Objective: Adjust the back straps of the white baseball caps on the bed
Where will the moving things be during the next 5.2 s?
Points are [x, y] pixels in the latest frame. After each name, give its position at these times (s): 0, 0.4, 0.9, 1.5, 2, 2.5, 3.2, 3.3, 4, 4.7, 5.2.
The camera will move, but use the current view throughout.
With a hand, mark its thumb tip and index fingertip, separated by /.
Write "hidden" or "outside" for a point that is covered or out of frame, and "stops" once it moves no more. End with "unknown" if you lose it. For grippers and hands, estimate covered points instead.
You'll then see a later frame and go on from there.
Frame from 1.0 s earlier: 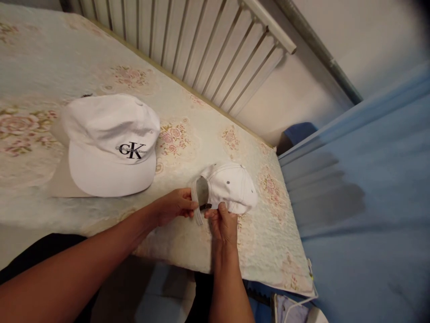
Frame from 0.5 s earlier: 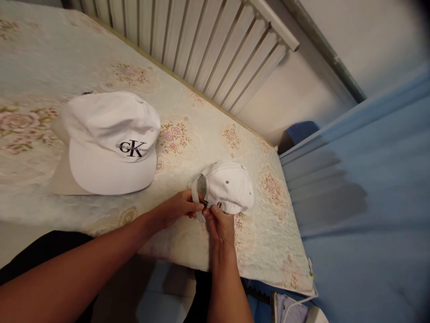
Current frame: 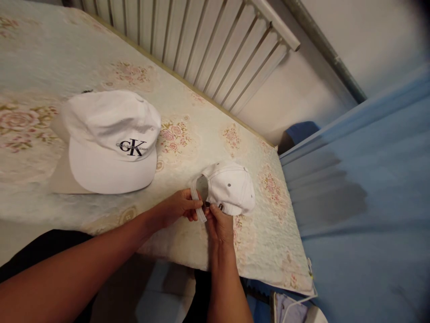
left hand: [204, 204]/[200, 206] [202, 203]/[202, 199] [202, 195]/[202, 195] [204, 205]/[199, 202] [204, 206]/[198, 206] [203, 202]/[199, 206] [203, 201]/[200, 202] [203, 201]/[200, 202] [204, 201]/[201, 203] [205, 203]/[202, 205] [206, 203]/[203, 205]
right hand: [210, 204]/[213, 202] [219, 204]/[223, 198] [211, 205]/[213, 201] [205, 204]/[204, 205] [203, 205]/[202, 208] [204, 206]/[207, 203] [204, 205]/[205, 201] [204, 205]/[205, 201] [204, 204]/[207, 204] [204, 204]/[208, 204] [204, 205]/[209, 201]

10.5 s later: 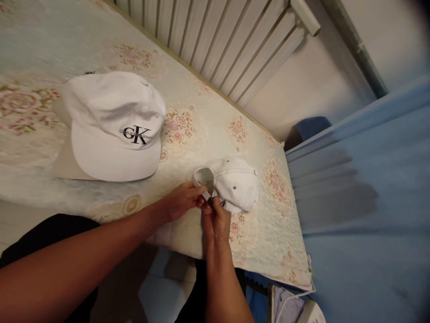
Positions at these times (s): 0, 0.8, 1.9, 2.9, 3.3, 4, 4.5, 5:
left hand: [207, 188]/[206, 196] [209, 198]/[208, 199] [208, 194]/[204, 195] [212, 198]/[212, 195] [215, 201]/[218, 199] [214, 193]/[215, 194] [213, 187]/[214, 185] [215, 196]/[215, 189]
right hand: [214, 195]/[213, 193] [212, 195]/[214, 194] [209, 198]/[212, 190] [217, 198]/[223, 186] [217, 197]/[223, 186] [217, 194]/[212, 205] [219, 197]/[212, 209] [215, 200]/[213, 200]

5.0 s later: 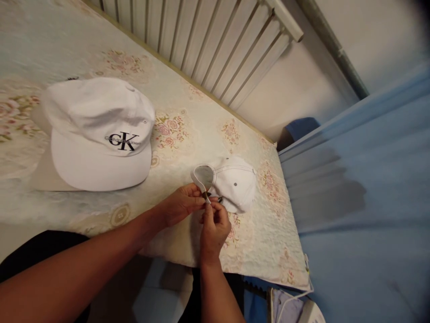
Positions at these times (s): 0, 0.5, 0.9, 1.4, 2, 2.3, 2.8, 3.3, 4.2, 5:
left hand: [208, 201]/[208, 194] [206, 197]/[207, 191] [205, 196]/[207, 190] [201, 188]/[205, 182] [201, 190]/[206, 187] [202, 192]/[207, 191] [204, 198]/[204, 198] [205, 201]/[205, 199] [202, 188]/[199, 199] [204, 191]/[201, 201]
right hand: [208, 205]/[207, 205] [210, 209]/[207, 211] [212, 211]/[209, 215] [207, 204]/[198, 210] [216, 201]/[215, 191] [220, 202]/[216, 190] [207, 208]/[212, 197] [210, 207]/[214, 196] [221, 203]/[212, 194] [214, 205]/[215, 206]

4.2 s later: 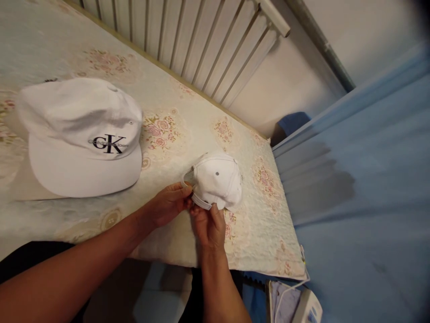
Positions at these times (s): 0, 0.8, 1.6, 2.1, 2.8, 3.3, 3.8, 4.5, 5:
left hand: [194, 188]/[192, 199] [196, 191]/[194, 201] [199, 215]/[195, 222] [208, 209]/[206, 211] [205, 198]/[199, 199] [205, 195]/[200, 202] [202, 199]/[195, 205] stops
right hand: [214, 202]/[205, 193] [206, 204]/[208, 205] unknown

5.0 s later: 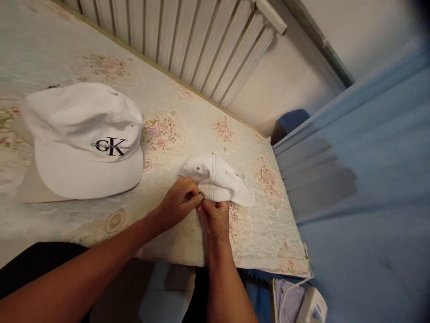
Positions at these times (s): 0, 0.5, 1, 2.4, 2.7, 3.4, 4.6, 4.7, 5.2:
white baseball cap with small dark emblem: [215, 179] [215, 180] [219, 178] [215, 182] [215, 183] [208, 193] [209, 205] [209, 207] [206, 213]
left hand: [201, 196]/[195, 205] [202, 195]/[194, 193] [185, 188]/[182, 197] [191, 187]/[195, 181] [187, 184]/[191, 180] [179, 175]/[188, 177] [187, 183]/[203, 198] [192, 191]/[204, 199] [187, 184]/[202, 197]
right hand: [202, 199]/[205, 193] [202, 202]/[203, 196] [211, 200]/[215, 191] [209, 199]/[221, 182] [212, 200]/[221, 182] [240, 194]/[228, 186] [242, 195]/[228, 189] [242, 195]/[228, 189] [236, 198]/[226, 195]

